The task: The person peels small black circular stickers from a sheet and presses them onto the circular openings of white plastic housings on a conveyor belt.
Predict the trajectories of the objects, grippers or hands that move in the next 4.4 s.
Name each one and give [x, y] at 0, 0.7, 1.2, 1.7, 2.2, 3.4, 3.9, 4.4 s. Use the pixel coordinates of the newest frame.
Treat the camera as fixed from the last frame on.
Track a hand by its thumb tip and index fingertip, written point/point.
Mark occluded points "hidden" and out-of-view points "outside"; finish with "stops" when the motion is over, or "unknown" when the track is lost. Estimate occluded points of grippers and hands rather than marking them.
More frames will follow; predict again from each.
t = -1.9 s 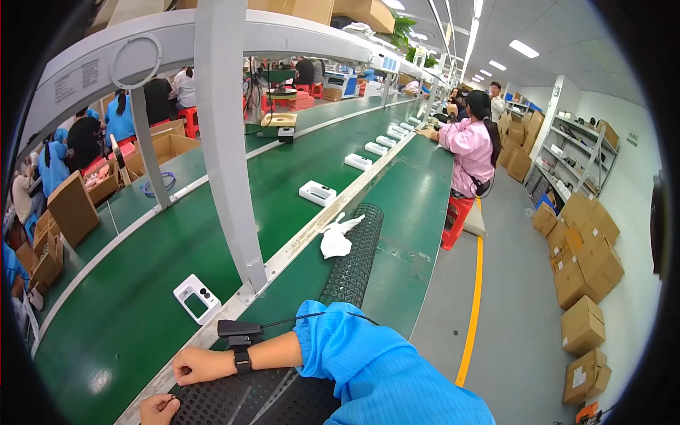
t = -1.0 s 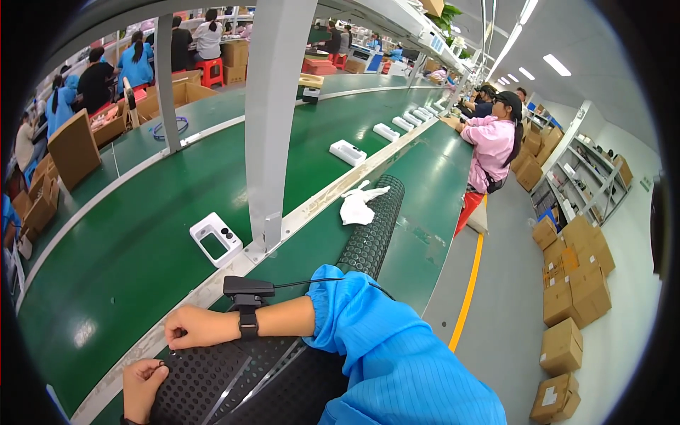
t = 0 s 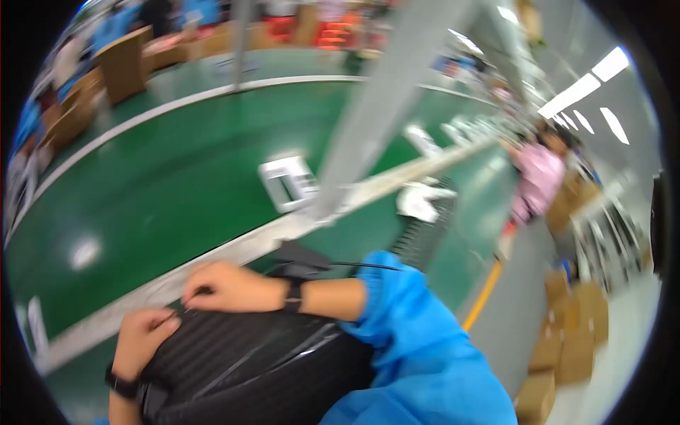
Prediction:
black perforated sticker sheet: [228, 342] [200, 378] [202, 380] [201, 382] [202, 381] [202, 382] [206, 380] [201, 375]
left hand: [173, 323]/[172, 321] [181, 352]/[180, 342] [186, 353]/[185, 343] [187, 355]/[185, 345] [186, 353]/[186, 342] [182, 354]/[183, 343] [189, 351]/[190, 341] unknown
right hand: [195, 306]/[191, 300] [204, 325]/[197, 319] [209, 325]/[202, 319] [209, 325]/[204, 320] [208, 325]/[201, 319] [206, 327]/[199, 321] [212, 325]/[204, 320] [205, 318]/[197, 314]

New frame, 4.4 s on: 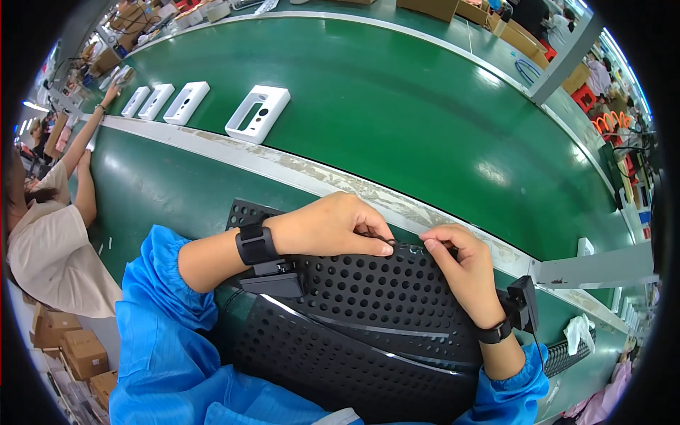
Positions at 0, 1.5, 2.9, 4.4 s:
black perforated sticker sheet: [367, 285] [362, 271] [352, 283] [351, 269]
small black ring sticker: [421, 243] [413, 206] [351, 145] [401, 162]
right hand: [427, 249]/[425, 241] [420, 205]/[422, 203] [356, 140]/[359, 141] [399, 238]/[399, 225]

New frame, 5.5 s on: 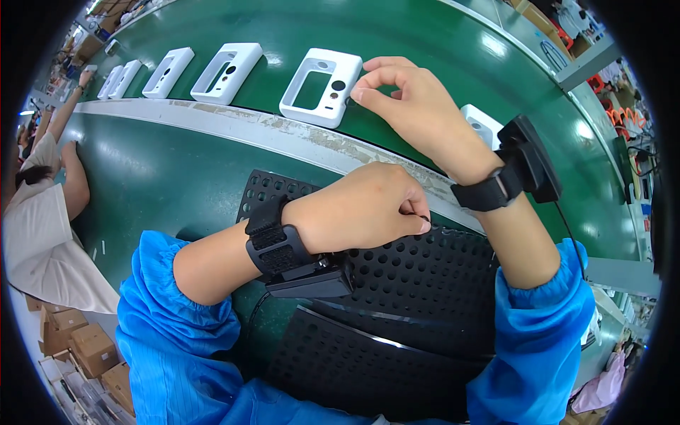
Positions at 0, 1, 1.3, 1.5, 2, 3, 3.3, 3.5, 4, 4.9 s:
black perforated sticker sheet: [398, 271] [400, 272] [402, 272] [403, 273] [408, 269] [420, 266] [419, 267] [420, 265] [415, 268] [411, 267]
small black ring sticker: [350, 100] [377, 108] [390, 113] [403, 116] [553, 204] stops
small black ring sticker: hidden hidden hidden hidden hidden [447, 220] [448, 221] [448, 224] [458, 199] [414, 126]
right hand: [358, 96]/[364, 96] [381, 103]/[387, 102] [396, 107]/[399, 109] [407, 114]/[410, 113] [456, 236]/[451, 207] [460, 222]/[459, 216] [460, 224]/[462, 219] [463, 224]/[465, 217] [466, 197]/[464, 198] [419, 120]/[422, 122]

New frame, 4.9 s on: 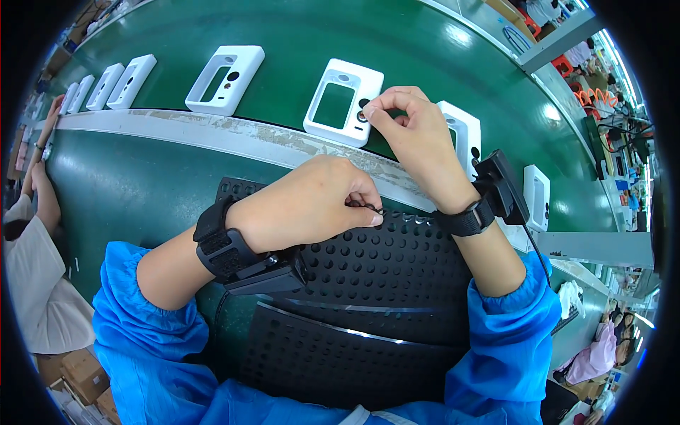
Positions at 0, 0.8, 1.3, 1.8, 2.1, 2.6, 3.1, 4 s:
black perforated sticker sheet: [367, 260] [368, 262] [378, 260] [375, 258] [380, 259] [380, 258] [378, 259] [377, 263]
small black ring sticker: [362, 116] [395, 128] stops
small black ring sticker: hidden hidden [409, 211] [405, 210] [408, 213] [393, 146] [358, 111] [397, 126]
right hand: [366, 109]/[370, 111] [404, 200]/[402, 183] [420, 214]/[419, 208] [415, 212]/[418, 206] [420, 213]/[421, 205] [395, 144]/[398, 147] [363, 109]/[366, 109] [400, 210]/[398, 197]

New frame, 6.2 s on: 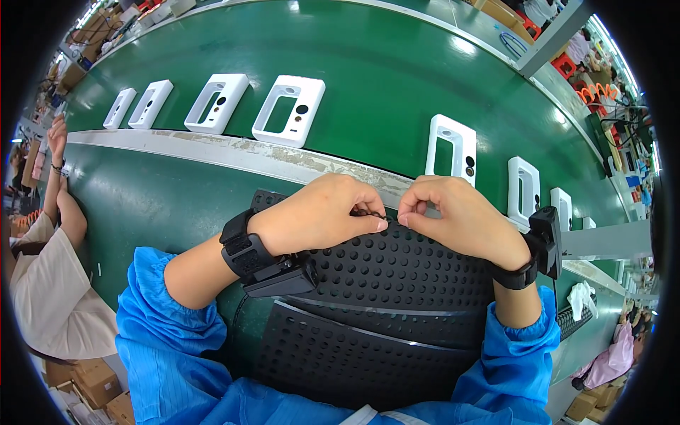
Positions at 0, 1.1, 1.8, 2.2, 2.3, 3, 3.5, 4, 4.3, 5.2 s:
black perforated sticker sheet: [380, 266] [379, 265] [377, 265] [375, 265] [376, 266] [387, 261] [399, 259] [365, 269] [373, 264] [413, 259]
small black ring sticker: [396, 219] [349, 134] [370, 136] [385, 140] [389, 142] [435, 153] stops
small black ring sticker: hidden hidden hidden hidden hidden hidden hidden [391, 231] [403, 223] hidden
left hand: [384, 228]/[376, 220] [382, 228]/[375, 220] [383, 229]/[374, 220] [382, 228]/[374, 218] [382, 228]/[375, 218] [390, 227]/[385, 218] [378, 219]/[370, 207] [368, 228]/[361, 214] [377, 229]/[368, 217] [386, 211]/[375, 203]
right hand: [405, 221]/[408, 215] [355, 128]/[359, 131] [373, 132]/[376, 135] [386, 136]/[389, 138] [392, 134]/[394, 135] [408, 233]/[411, 216] [410, 223]/[411, 211] [401, 239]/[405, 227] [411, 230]/[411, 218] [420, 190]/[416, 190]

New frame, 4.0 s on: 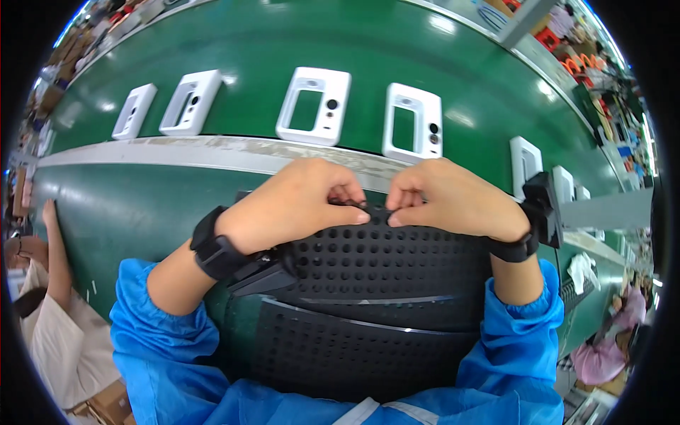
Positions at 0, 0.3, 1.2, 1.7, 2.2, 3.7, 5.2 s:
black perforated sticker sheet: [361, 258] [369, 253] [410, 245] [391, 227] [398, 228] [406, 239] [404, 265]
small black ring sticker: [386, 217] [397, 208] hidden hidden hidden [471, 155] [519, 170]
left hand: [362, 216]/[353, 201] [371, 216]/[361, 204] [379, 197]/[367, 190] [363, 179]/[356, 173] [386, 186]/[371, 182] [372, 207]/[361, 200] [381, 236]/[380, 214]
right hand: [397, 224]/[400, 212] [407, 214]/[405, 202] [413, 173]/[409, 173] [400, 164]/[397, 163] [395, 154]/[393, 155] [477, 152]/[476, 150] [428, 243]/[427, 231]

